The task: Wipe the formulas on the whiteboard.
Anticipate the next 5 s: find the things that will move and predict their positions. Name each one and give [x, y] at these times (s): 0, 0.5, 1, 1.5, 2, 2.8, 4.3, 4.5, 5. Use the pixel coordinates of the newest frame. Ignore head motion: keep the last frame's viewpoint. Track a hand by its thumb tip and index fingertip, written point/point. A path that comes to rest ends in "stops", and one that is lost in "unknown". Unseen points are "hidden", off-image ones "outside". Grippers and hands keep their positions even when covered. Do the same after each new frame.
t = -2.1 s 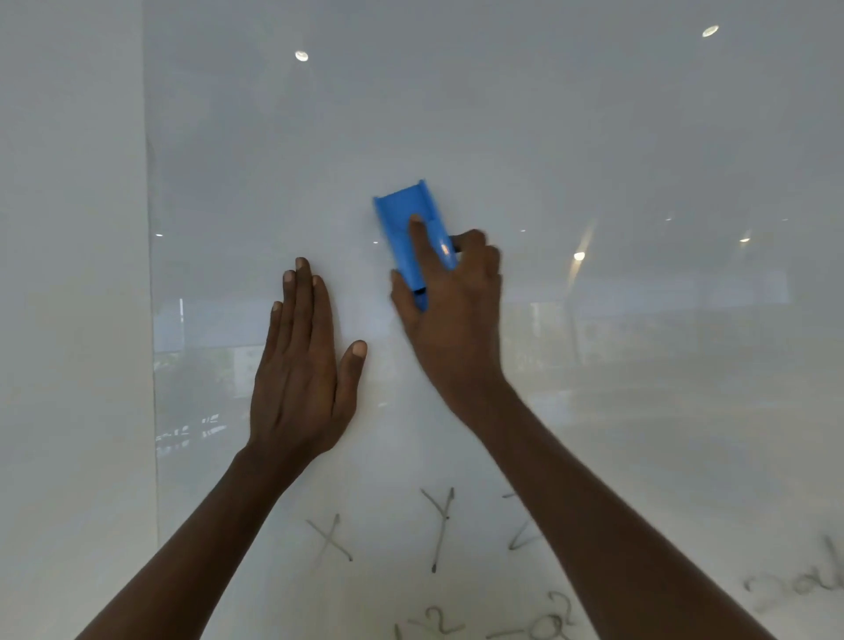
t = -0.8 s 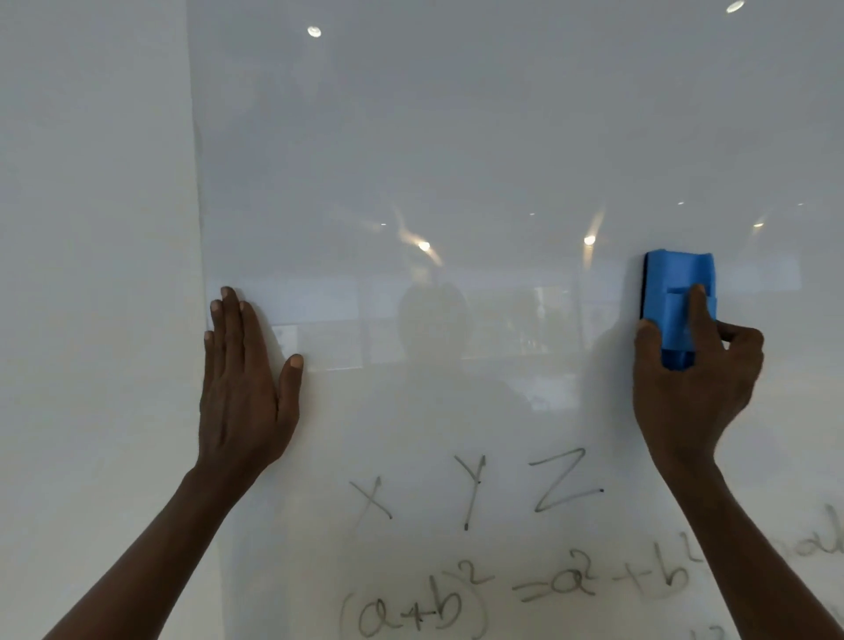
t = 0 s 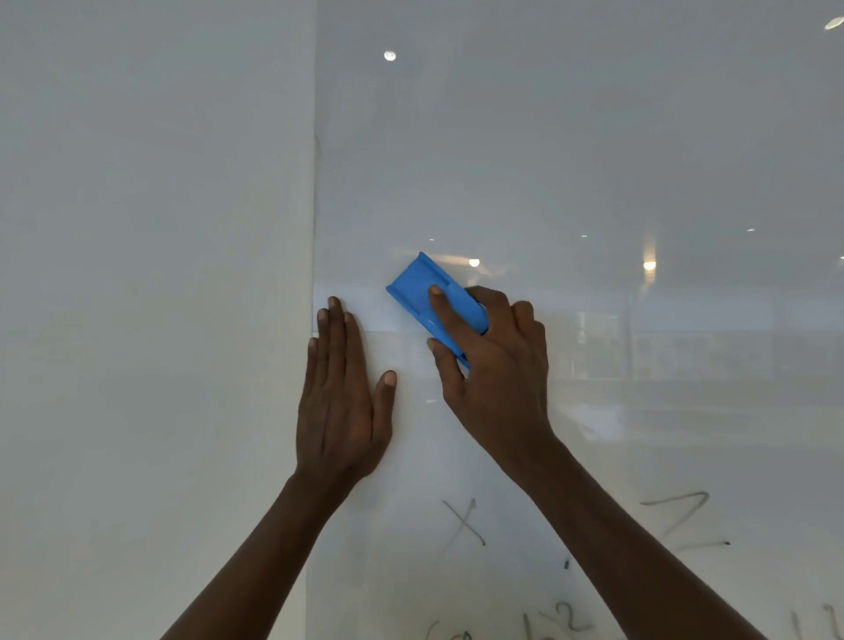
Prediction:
blue whiteboard eraser: [439, 305] [404, 197] [401, 206] [414, 400] [440, 539] outside [716, 486] [612, 512] outside
left hand: [385, 368]/[340, 311] [382, 368]/[342, 311] [380, 370]/[340, 315] [390, 463]/[345, 398] [370, 516]/[347, 458] [381, 538]/[350, 481] stops
right hand: [439, 338]/[448, 286] [420, 225]/[407, 179] [418, 234]/[397, 184] [436, 426]/[418, 377] [473, 564]/[454, 509] outside [694, 506]/[745, 471] [596, 535]/[624, 489] outside

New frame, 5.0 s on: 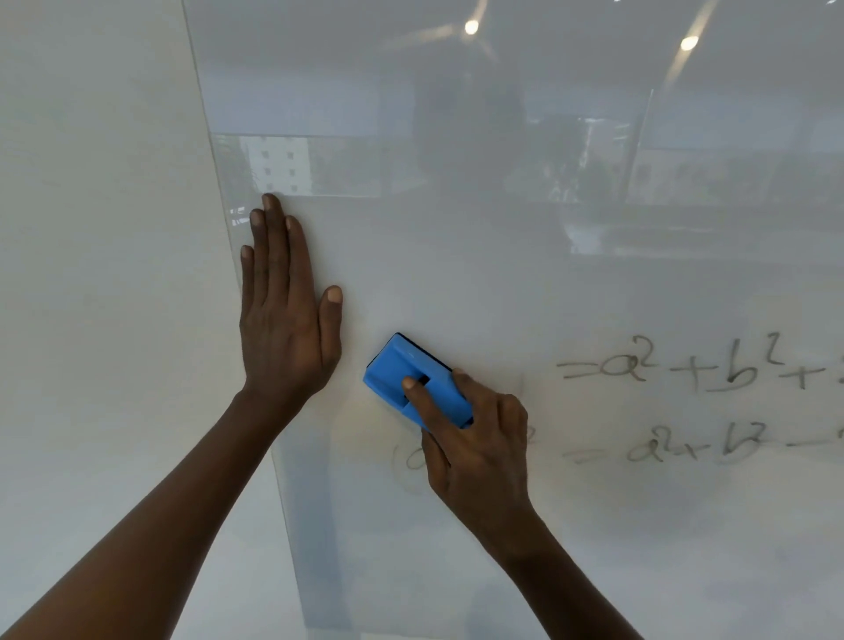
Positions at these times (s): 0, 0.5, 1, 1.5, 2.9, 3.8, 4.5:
blue whiteboard eraser: [421, 385] [395, 458] [464, 308] [421, 429] [548, 385] [503, 459] [624, 445]
left hand: [322, 277]/[273, 215] [328, 344]/[303, 284] [330, 342]/[301, 286] [326, 341]/[298, 291] [367, 377]/[312, 330] [375, 384]/[320, 344] [508, 395]/[437, 343]
right hand: [429, 412]/[419, 370] [409, 473]/[378, 449] [472, 337]/[466, 290] [430, 455]/[415, 417] [552, 410]/[557, 370] [503, 480]/[503, 448] [622, 468]/[632, 434]

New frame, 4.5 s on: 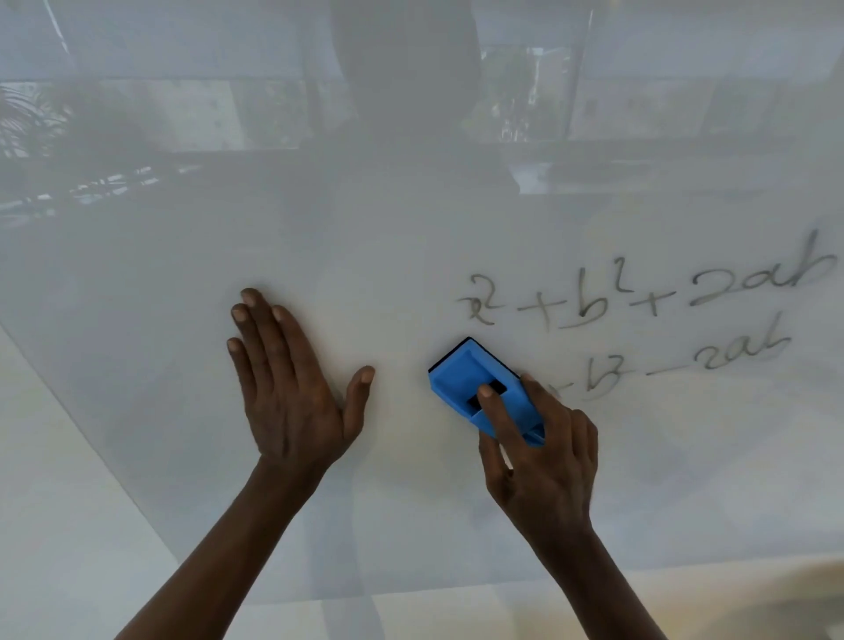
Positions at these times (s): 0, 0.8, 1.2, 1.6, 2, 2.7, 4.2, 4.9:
blue whiteboard eraser: [487, 393] [554, 377] [405, 403] [430, 338] [617, 259] [472, 329] [837, 266] [580, 363]
left hand: [356, 354]/[260, 303] [349, 352]/[264, 300] [330, 354]/[263, 302] [334, 352]/[263, 302] [335, 351]/[263, 302] [357, 345]/[294, 289] [530, 288]/[483, 221] [513, 289]/[480, 223]
right hand: [490, 416]/[490, 381] [519, 392]/[570, 363] [393, 431]/[405, 390] [441, 365]/[440, 320] [589, 291]/[638, 240] [458, 358]/[481, 312] [784, 286]/outside [574, 391]/[586, 352]

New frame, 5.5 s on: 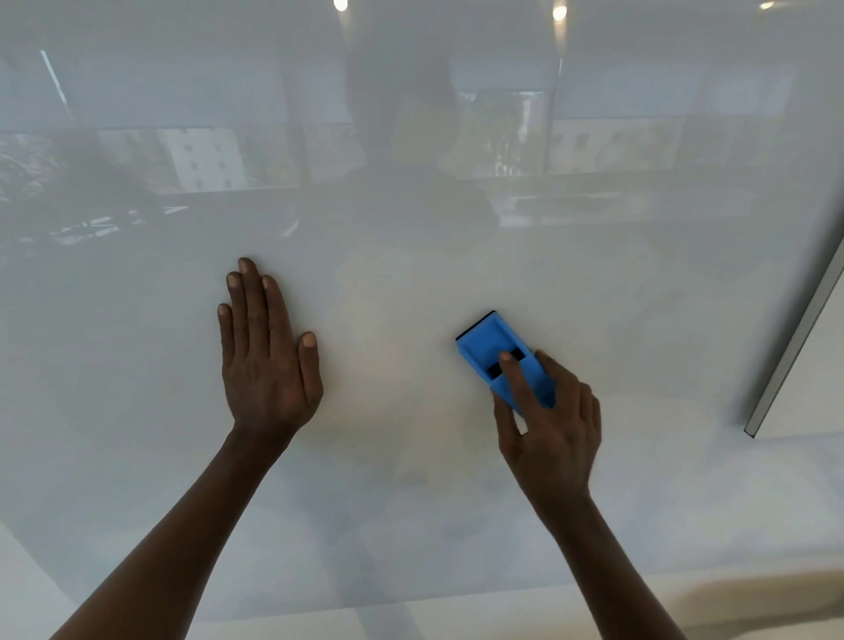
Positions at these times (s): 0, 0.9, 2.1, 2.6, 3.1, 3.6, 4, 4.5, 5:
blue whiteboard eraser: [506, 363] [402, 377] [570, 262] [350, 309] [436, 224] [653, 116] [504, 41] [78, 80] [234, 52]
left hand: [296, 327]/[251, 276] [295, 326]/[251, 276] [296, 329]/[255, 276] [298, 330]/[255, 277] [300, 326]/[256, 272] [266, 277]/[185, 203] [218, 247]/[128, 168] [223, 255]/[153, 187] [223, 250]/[131, 171]
right hand: [503, 384]/[510, 350] [381, 396]/[405, 359] [531, 281]/[585, 246] [344, 343]/[351, 292] [443, 262]/[438, 201] [609, 147]/[682, 90] [460, 67]/[537, 3] [92, 144]/[82, 49] [231, 112]/[244, 18]

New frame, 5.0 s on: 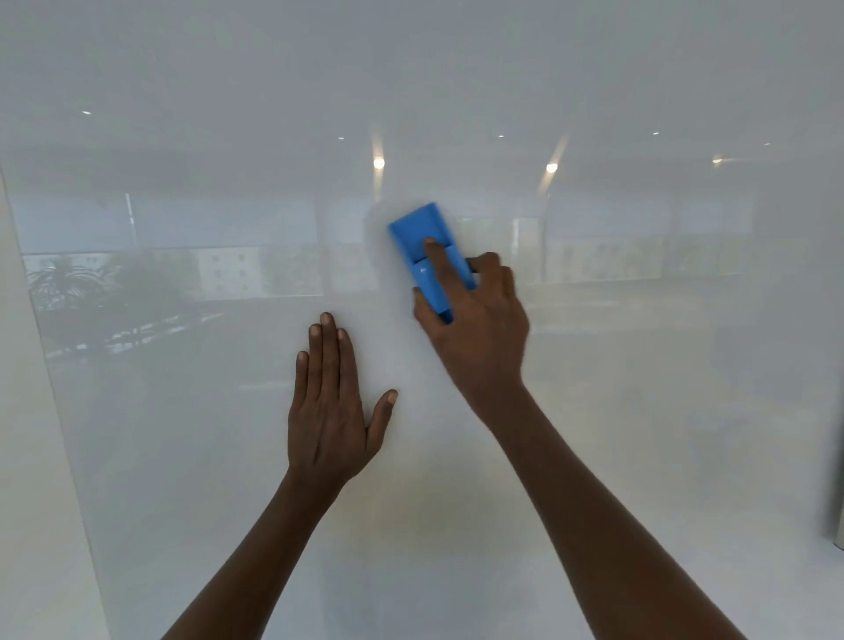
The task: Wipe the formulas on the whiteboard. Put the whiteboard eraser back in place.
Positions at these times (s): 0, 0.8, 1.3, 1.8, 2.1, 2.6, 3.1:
blue whiteboard eraser: [433, 257] [496, 395] [493, 489] [621, 575] [771, 623] outside outside
left hand: [385, 382]/[333, 326] [383, 416]/[328, 367] [400, 528]/[355, 469] [520, 621]/[470, 551] outside/[603, 593] outside outside
right hand: [423, 292]/[443, 240] [474, 417]/[505, 376] [475, 517]/[512, 467] [604, 604]/[636, 550] outside/[783, 599] outside outside

